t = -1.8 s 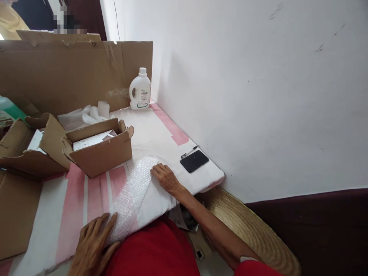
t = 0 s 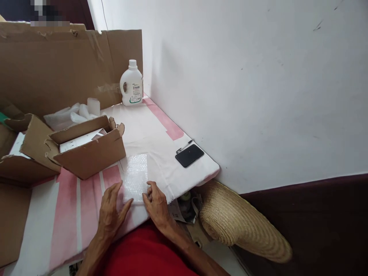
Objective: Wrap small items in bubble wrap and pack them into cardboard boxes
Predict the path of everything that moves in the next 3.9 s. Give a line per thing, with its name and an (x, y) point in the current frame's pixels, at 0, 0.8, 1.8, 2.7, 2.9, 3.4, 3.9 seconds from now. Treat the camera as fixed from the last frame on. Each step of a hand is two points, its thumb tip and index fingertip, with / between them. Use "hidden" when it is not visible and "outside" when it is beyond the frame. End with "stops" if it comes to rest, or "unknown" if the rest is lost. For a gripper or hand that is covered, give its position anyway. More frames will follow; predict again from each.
bubble wrap sheet: (136, 179) (137, 183) (136, 182) (61, 133) (17, 94) (66, 136) (63, 128)
left hand: (129, 199)/(124, 183) (129, 188)/(128, 179) (133, 181)/(125, 171) (98, 160)/(83, 142) (67, 128)/(67, 120) (68, 141)/(72, 138) (76, 138)/(81, 145)
right hand: (146, 195)/(145, 183) (147, 192)/(147, 188) (148, 175)/(148, 171) (121, 150)/(119, 146) (83, 114)/(79, 106) (79, 146)/(90, 146) unknown

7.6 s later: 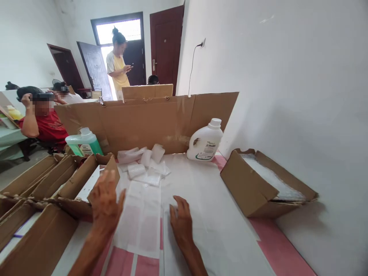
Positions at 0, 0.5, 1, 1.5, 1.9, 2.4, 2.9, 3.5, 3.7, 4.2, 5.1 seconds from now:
cardboard box with white carton: (89, 186) (107, 201) (128, 226) (124, 230) (123, 237) stops
bubble wrap sheet: hidden (156, 170) (185, 168) outside outside outside outside outside outside outside outside
left hand: (125, 191)/(119, 176) (97, 214)/(106, 210) (104, 252)/(122, 254) (116, 275)/(123, 244) outside outside outside outside outside outside outside
right hand: (173, 205)/(173, 195) (153, 177)/(151, 177) (199, 171)/(196, 174) outside outside outside outside outside (121, 274)/(120, 274) outside outside

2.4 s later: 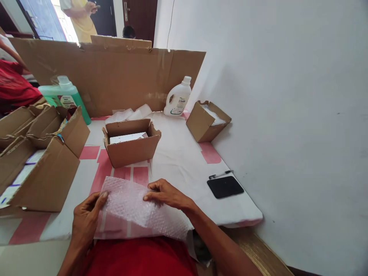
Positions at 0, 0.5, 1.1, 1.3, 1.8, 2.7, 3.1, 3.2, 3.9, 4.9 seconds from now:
bubble wrap sheet: (138, 207) (128, 215) (137, 205) (137, 206) (146, 195) (141, 207) (138, 208) (140, 208) (140, 193) (139, 190)
left hand: (108, 194)/(106, 197) (101, 195)/(90, 215) (104, 212)/(92, 228) (101, 218)/(89, 219) (117, 206)/(115, 186) (104, 232)/(113, 209) (95, 226)/(103, 213) (97, 224)/(102, 211) (103, 205)/(98, 208) (124, 207)/(126, 192)
right hand: (141, 197)/(155, 198) (122, 224)/(126, 221) (136, 174)/(137, 177) (129, 172)/(129, 173) (106, 210)/(116, 183) (180, 230)/(173, 202) (181, 215)/(176, 198) (182, 207)/(177, 200) (178, 191)/(181, 197) (153, 202)/(162, 182)

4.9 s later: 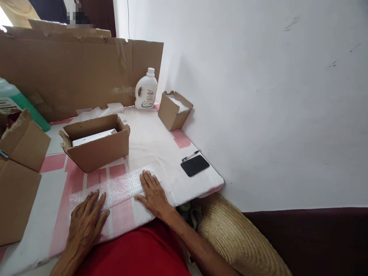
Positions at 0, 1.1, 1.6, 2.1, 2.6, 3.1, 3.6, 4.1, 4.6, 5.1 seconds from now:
bubble wrap sheet: (118, 190) (123, 191) (126, 191) (130, 186) (132, 185) (132, 185) (135, 184) (135, 180) (134, 180) (139, 192)
left hand: (104, 211)/(104, 196) (92, 240)/(103, 228) (112, 209)/(109, 188) (121, 199)/(116, 189) (121, 211)/(125, 199) (122, 208)/(129, 199) (127, 178)/(124, 166) (135, 191)/(138, 174) (130, 197)/(119, 177) (129, 194)/(127, 194)
right hand: (134, 197)/(140, 176) (123, 226)/(123, 213) (133, 208)/(135, 216) (138, 197)/(139, 202) (142, 197)/(139, 189) (143, 201)/(139, 196) (144, 188)/(144, 180) (128, 196)/(134, 173) (144, 172)/(144, 165) (144, 187)/(151, 183)

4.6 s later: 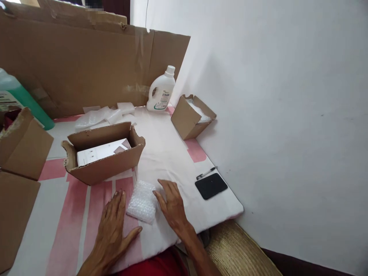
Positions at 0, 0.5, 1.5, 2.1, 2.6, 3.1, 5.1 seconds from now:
cardboard box with white carton: (105, 154) (105, 154) (105, 154) (105, 154) (115, 168) (151, 153) (203, 127)
bubble wrap sheet: (143, 202) (148, 219) (102, 148) (101, 151) (112, 160) (141, 146) hidden
left hand: (137, 221)/(126, 197) (137, 220)/(134, 219) (87, 139)/(88, 127) (67, 175)/(61, 160) (102, 194)/(88, 174) (142, 168)/(130, 153) unknown
right hand: (155, 193)/(155, 183) (155, 213)/(163, 210) (111, 137)/(118, 134) (152, 133)/(139, 136) (143, 176)/(152, 152) (171, 171)/(180, 156) (90, 191)/(86, 183)

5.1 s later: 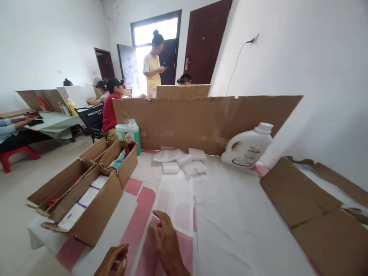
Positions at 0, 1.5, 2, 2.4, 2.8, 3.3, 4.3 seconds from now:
cardboard box with tissue packs: (87, 205) hidden hidden hidden (185, 222) stops
bubble wrap sheet: hidden (183, 159) (207, 147) (356, 265) outside outside outside
right hand: (153, 223)/(151, 212) (190, 166)/(185, 158) (210, 154)/(207, 153) outside/(345, 248) outside outside outside

